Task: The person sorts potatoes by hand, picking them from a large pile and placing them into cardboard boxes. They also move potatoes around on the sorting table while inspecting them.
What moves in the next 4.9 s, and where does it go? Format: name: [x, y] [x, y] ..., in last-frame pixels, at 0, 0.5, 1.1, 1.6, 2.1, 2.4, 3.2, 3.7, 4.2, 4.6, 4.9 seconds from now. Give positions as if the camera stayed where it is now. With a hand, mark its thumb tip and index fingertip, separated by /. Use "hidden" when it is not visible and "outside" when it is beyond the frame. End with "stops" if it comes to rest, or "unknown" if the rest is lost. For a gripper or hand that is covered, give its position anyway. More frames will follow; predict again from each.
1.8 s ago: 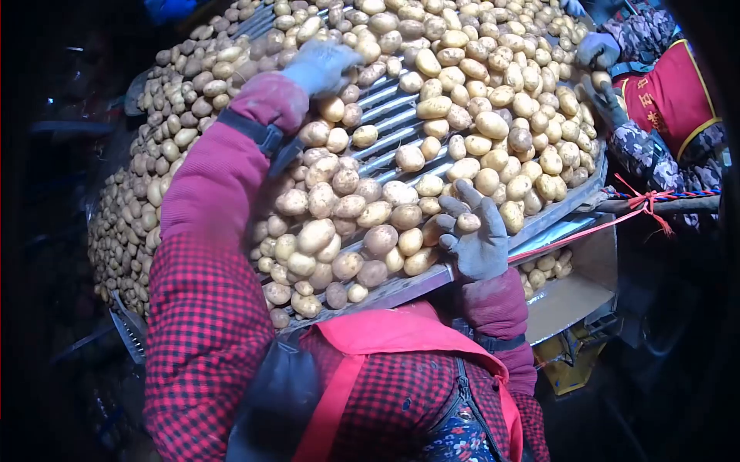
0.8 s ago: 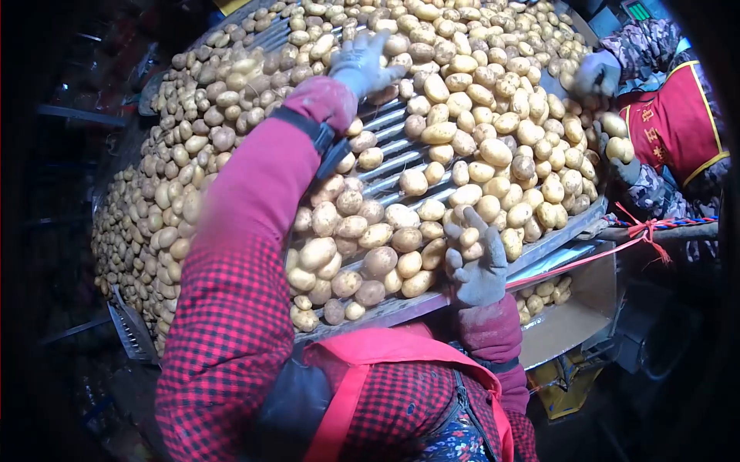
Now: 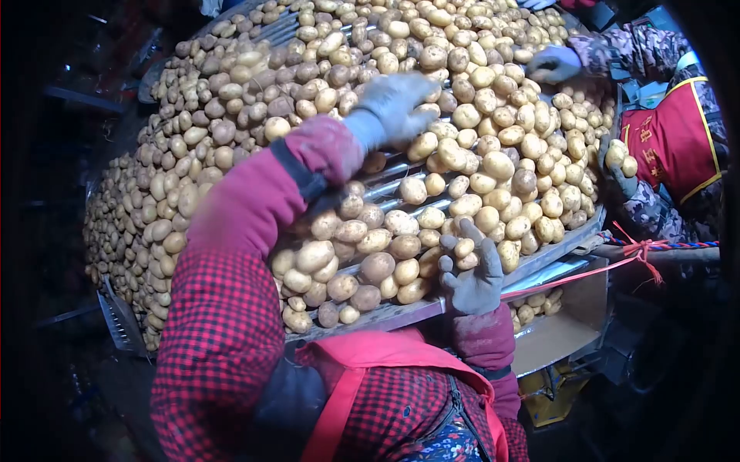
left hand: [435, 114]/[440, 79] [380, 62]/[387, 44] [388, 79]/[381, 71] [399, 120]/[386, 114] [385, 127]/[401, 110] [379, 176]/[395, 155] [383, 125]/[391, 108] [464, 222]/[480, 204] [360, 75]/[352, 47] [388, 96]/[372, 71] [390, 160]/[397, 134]
right hand: [488, 248]/[465, 223] [491, 244]/[464, 222] [491, 245]/[464, 224] [492, 243]/[465, 221] [464, 261]/[465, 224] [463, 260]/[465, 224] [496, 245]/[468, 221] [505, 244]/[473, 218] [490, 242]/[476, 221] [497, 238]/[466, 220] [499, 240]/[469, 219]

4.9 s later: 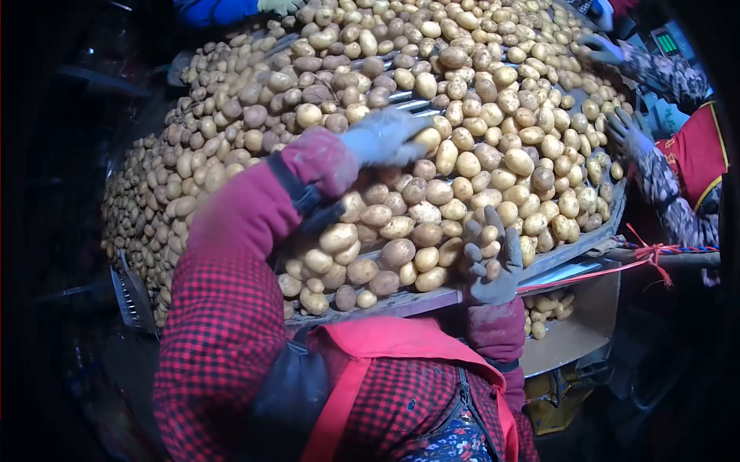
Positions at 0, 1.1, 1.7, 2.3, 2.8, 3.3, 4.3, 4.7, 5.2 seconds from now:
handful of small potatoes: [490, 248] [489, 247] [488, 248] [487, 247] [488, 252] [477, 251] [475, 245] [470, 252] [468, 251]
left hand: [417, 149]/[424, 126] [472, 107]/[469, 71] [364, 78]/[367, 54] [374, 102]/[368, 87] [398, 116]/[389, 99] [361, 144]/[362, 109] [338, 95]/[330, 87] [283, 162]/[292, 152] [299, 376]/[301, 352]
right hand: [517, 232]/[489, 211] [515, 231]/[485, 210] [513, 230]/[485, 209] [515, 230]/[486, 208] [512, 242]/[496, 214] [476, 258]/[501, 225] [501, 240]/[481, 211] [488, 252]/[484, 215] [463, 261]/[490, 223]

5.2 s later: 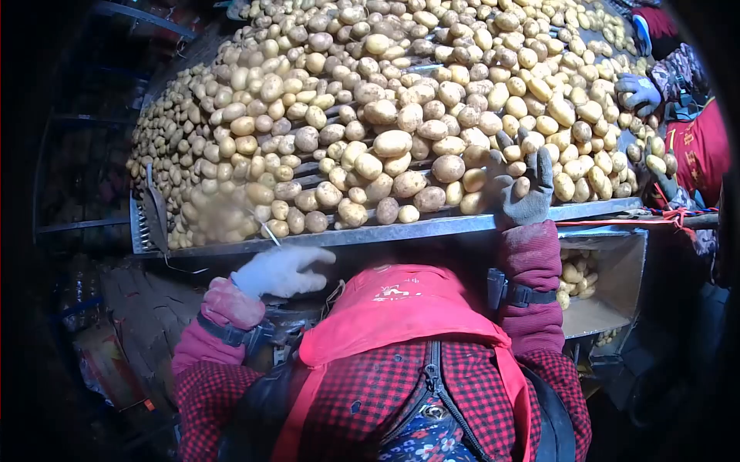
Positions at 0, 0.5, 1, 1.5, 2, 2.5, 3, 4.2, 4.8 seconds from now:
handful of small potatoes: [518, 166] [524, 167] [515, 154] [491, 123] [496, 108] [497, 109] [495, 104] [486, 109] [495, 107]
left hand: [324, 282]/[330, 259] [346, 87]/[350, 67] [409, 37]/[409, 9] [406, 51]/[401, 37] [410, 52]/[400, 41] [410, 34]/[411, 15] [411, 45]/[408, 33] [469, 60]/[473, 54] [412, 45]/[407, 33]
right hand: [513, 173]/[539, 143] [554, 167]/[540, 138] [549, 142]/[516, 118] [520, 108]/[487, 92] [503, 117]/[520, 87] [508, 111]/[518, 86] [511, 104]/[510, 81] [521, 108]/[490, 80] [501, 115]/[517, 92]

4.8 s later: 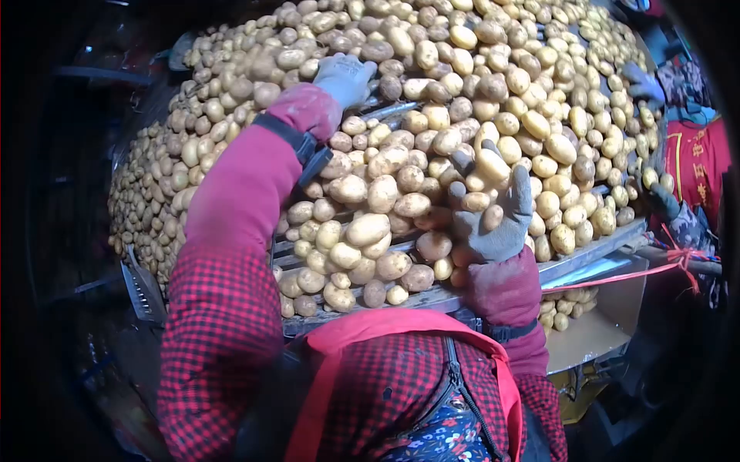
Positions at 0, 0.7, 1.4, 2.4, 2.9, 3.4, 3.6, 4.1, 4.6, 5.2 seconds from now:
handful of small potatoes: [487, 187] [496, 212] [542, 289] hidden hidden hidden hidden hidden hidden hidden
left hand: [374, 84]/[366, 66] [486, 205]/[521, 192] [536, 281]/[574, 233] [475, 290]/[505, 273] [364, 241]/[354, 185] [390, 200]/[412, 141] [409, 160]/[447, 127] [478, 79]/[473, 69] [353, 58]/[346, 29] [384, 129]/[381, 116]
right hand: [495, 198]/[514, 160] [486, 193]/[511, 159] [575, 285]/[565, 241] [612, 379]/[611, 368] [538, 273]/[523, 234] [511, 236]/[487, 212] [511, 232]/[488, 209] [515, 230]/[489, 207] stops

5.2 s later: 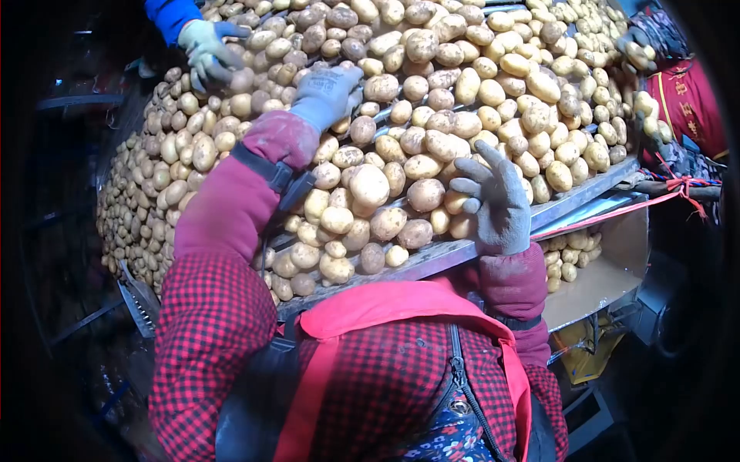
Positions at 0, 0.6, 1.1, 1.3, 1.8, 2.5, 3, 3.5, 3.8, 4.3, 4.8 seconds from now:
handful of small potatoes: hidden hidden hidden hidden [467, 213] [508, 222] [506, 220] [467, 177] [450, 171] [456, 167] [442, 154]
left hand: [359, 89]/[355, 77] [422, 122]/[428, 94] [384, 109]/[373, 64] [376, 107]/[364, 62] [468, 148]/[491, 121] [439, 127]/[451, 116] [442, 113]/[444, 104] [453, 191]/[466, 152] [321, 79]/[313, 54] [332, 82]/[325, 75] [416, 163]/[427, 105]
right hand: [510, 164]/[482, 143] [491, 145]/[454, 125] [461, 145]/[426, 139] [457, 150]/[415, 144] [490, 196]/[448, 183] [534, 215]/[500, 190] [527, 217]/[500, 188] [483, 199]/[478, 152] [476, 147]/[439, 131] [483, 145]/[444, 129] [479, 142]/[445, 125]

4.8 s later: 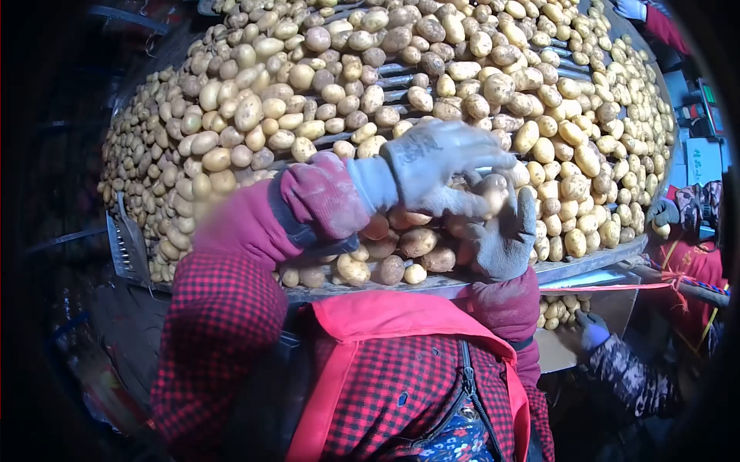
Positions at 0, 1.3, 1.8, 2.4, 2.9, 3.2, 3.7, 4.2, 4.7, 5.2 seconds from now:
handful of small potatoes: [491, 196] [499, 210] [500, 213] [498, 210] [500, 210] [496, 207] [501, 213] [501, 212] [500, 212] [512, 216]
round yellow potato: [374, 150] [374, 150] [374, 150] [381, 122] [371, 115] stops
small oval yellow potato: hidden hidden hidden hidden hidden [405, 104] [498, 219] [496, 217] [495, 216] hidden
left hand: [483, 204]/[509, 156] [311, 71]/[318, 54] [313, 88]/[315, 63] [394, 128]/[394, 96] [327, 78]/[321, 66] [406, 114]/[415, 93] [349, 179]/[378, 144] [359, 179]/[386, 145] [476, 199]/[512, 152] [506, 236]/[539, 187]
right hand: [528, 197]/[502, 170] [526, 194]/[498, 171] [503, 209]/[515, 177] [508, 206]/[506, 175] [530, 193]/[504, 171] [529, 198]/[502, 169] [510, 213]/[517, 180] [516, 204]/[509, 170] [539, 195]/[501, 167] [489, 219]/[532, 181]

